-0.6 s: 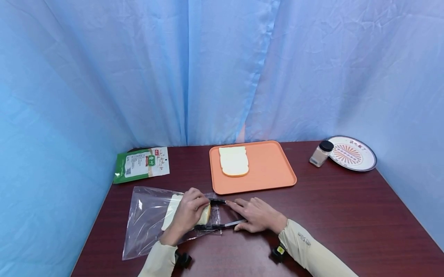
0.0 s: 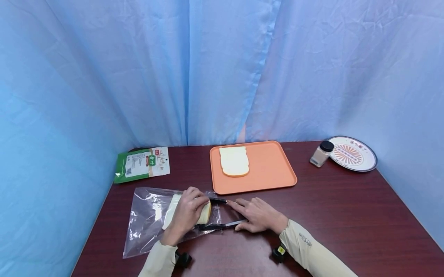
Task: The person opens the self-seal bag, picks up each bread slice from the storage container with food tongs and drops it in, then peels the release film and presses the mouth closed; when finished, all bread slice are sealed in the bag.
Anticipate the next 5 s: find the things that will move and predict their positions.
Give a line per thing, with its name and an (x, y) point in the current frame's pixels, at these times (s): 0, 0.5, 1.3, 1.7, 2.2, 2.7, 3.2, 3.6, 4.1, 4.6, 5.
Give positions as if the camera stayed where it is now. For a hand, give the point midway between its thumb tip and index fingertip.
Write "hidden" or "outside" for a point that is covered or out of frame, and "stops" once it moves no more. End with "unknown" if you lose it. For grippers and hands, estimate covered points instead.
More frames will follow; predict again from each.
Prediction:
black-tipped metal food tongs: (234, 214) (234, 213) (232, 210) (231, 213) (230, 212) (231, 213) (227, 214) (224, 212) (220, 213) (217, 214) (216, 213)
white bread slice: (187, 211) (187, 210) (186, 209) (184, 212) (183, 211) (183, 214) (181, 213) (177, 211) (176, 208) stops
right hand: (234, 213) (234, 213) (232, 210) (231, 212) (230, 212) (231, 213) (229, 212) (226, 212) (223, 212) (221, 214) (219, 214)

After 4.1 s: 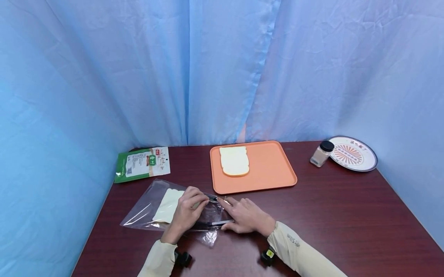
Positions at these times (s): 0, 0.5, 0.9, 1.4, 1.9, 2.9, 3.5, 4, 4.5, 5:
black-tipped metal food tongs: (220, 212) (217, 213) (216, 212) (211, 207) (217, 204) (259, 192) (252, 190) (245, 188) (245, 188) (250, 188)
left hand: (213, 199) (212, 199) (208, 198) (202, 196) stops
right hand: (223, 211) (221, 214) (219, 213) (212, 208) (218, 204) (259, 190) (254, 188) (247, 186) (245, 189) (250, 191)

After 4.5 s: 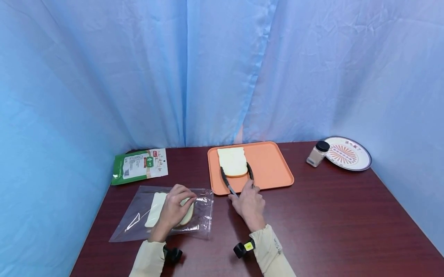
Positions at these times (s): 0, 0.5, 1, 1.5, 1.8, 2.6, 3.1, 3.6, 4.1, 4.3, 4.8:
black-tipped metal food tongs: (243, 189) (248, 188) (255, 188) (266, 188) (273, 192) (281, 212) (278, 226) (273, 230) (266, 230) (262, 228) (254, 223)
white bread slice: (232, 162) (233, 160) (236, 157) (239, 157) (243, 160) (240, 183) (231, 205) (226, 214) (220, 217) (216, 218) (208, 215)
right hand: (243, 189) (248, 191) (256, 188) (266, 187) (274, 190) (282, 211) (277, 224) (273, 229) (267, 229) (263, 228) (255, 222)

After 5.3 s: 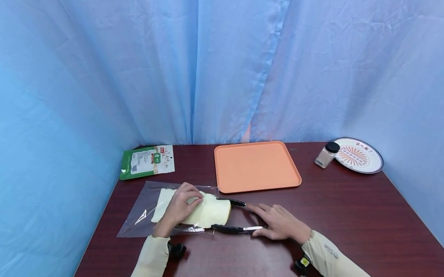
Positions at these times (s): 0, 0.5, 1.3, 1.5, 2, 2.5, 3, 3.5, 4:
black-tipped metal food tongs: (251, 219) (244, 216) (230, 212) (227, 211) (223, 210) (218, 208) stops
white bread slice: (205, 211) (198, 209) (186, 206) (183, 205) (180, 204) (174, 204) stops
right hand: (252, 218) (244, 215) (231, 211) (228, 210) (223, 209) (219, 208) stops

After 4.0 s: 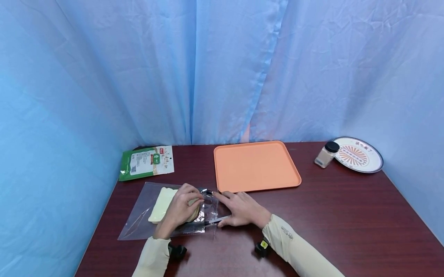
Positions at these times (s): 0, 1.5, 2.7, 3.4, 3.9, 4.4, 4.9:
black-tipped metal food tongs: (217, 209) (258, 209) (321, 205) (341, 207) (350, 209) stops
right hand: (219, 208) (257, 209) (319, 201) (341, 200) (351, 201) (352, 205) (351, 207)

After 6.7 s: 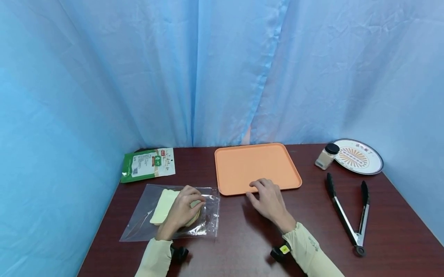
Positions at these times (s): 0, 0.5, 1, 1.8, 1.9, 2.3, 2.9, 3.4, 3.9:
left hand: (210, 201) (210, 201) (211, 184) (217, 189) (216, 189) (214, 187) stops
right hand: (251, 189) (236, 187) (229, 184) (223, 187) (222, 187) (220, 184) stops

